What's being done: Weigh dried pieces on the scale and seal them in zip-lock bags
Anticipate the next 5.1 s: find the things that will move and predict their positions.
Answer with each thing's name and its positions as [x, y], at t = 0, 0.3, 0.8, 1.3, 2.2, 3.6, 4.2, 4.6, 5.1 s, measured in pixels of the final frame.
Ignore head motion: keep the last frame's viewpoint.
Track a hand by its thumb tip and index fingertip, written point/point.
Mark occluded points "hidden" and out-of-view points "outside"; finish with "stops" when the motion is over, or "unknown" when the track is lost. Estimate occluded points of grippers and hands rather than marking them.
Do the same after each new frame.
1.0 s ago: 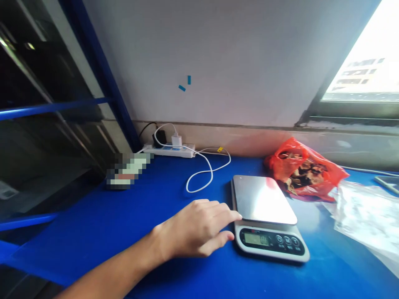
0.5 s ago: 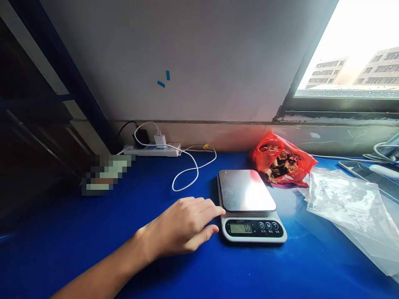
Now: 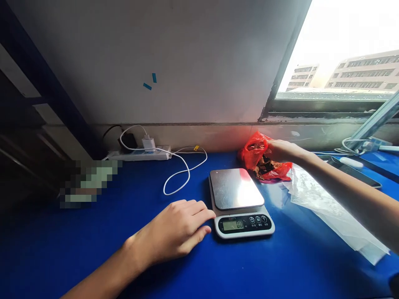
dark curled dried peel piece: hidden [276, 147] [264, 171] [257, 176] [257, 180] [259, 188] [258, 185] [259, 195] [254, 191]
white charging cable: [189, 172] [189, 172] [189, 172] [189, 172] [188, 159] [176, 176] stops
left hand: [206, 228]/[215, 222] [206, 235]/[214, 228] [204, 224]/[211, 215] [198, 213]/[205, 206] [209, 163]/[211, 166] [197, 210]/[203, 197] [197, 213]/[204, 199] stops
right hand: [261, 154]/[263, 150] [269, 149]/[276, 150] [268, 176]/[269, 174] [255, 182]/[260, 178] [251, 185]/[252, 177] [253, 191]/[252, 185] [254, 188]/[255, 185] [249, 194]/[256, 197] [252, 193]/[252, 193]

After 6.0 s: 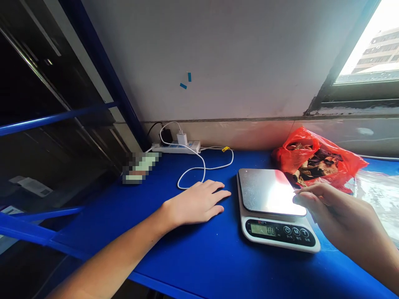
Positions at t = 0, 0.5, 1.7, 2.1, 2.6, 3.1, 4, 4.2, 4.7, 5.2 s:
dark curled dried peel piece: hidden hidden [276, 181] [271, 188] [275, 189] stops
right hand: [301, 198]/[302, 205] [299, 200]/[300, 207] [291, 198]/[278, 180] [284, 205]/[267, 189] [292, 194]/[292, 185] [307, 190]/[308, 189] [307, 194]/[298, 193] [307, 193]/[298, 193] [303, 196]/[295, 195] [302, 196]/[295, 197]

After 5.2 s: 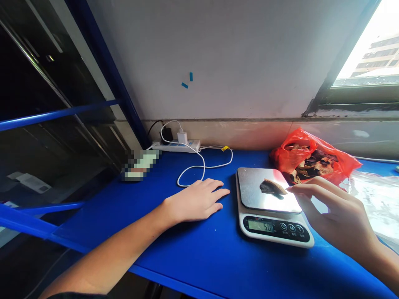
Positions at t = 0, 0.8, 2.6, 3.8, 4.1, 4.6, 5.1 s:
orange-brown oval dried peel piece: hidden hidden hidden hidden hidden [297, 169] [323, 155]
left hand: [222, 206]/[230, 194] [221, 206]/[229, 194] [225, 198]/[233, 187] stops

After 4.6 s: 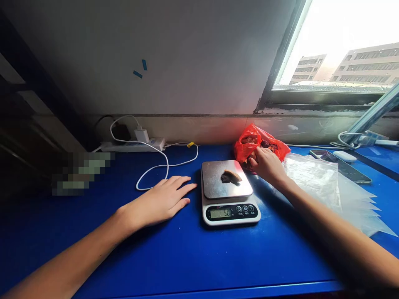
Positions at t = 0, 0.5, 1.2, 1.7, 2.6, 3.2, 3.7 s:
orange-brown oval dried peel piece: [252, 160] [268, 147] [246, 157] [238, 162] [229, 168] stops
right hand: [252, 158]/[252, 157] [265, 152]/[271, 139] [252, 163]/[248, 158] [246, 164]/[244, 161] [242, 168]/[237, 169] [266, 158]/[261, 156] [255, 163]/[250, 164]

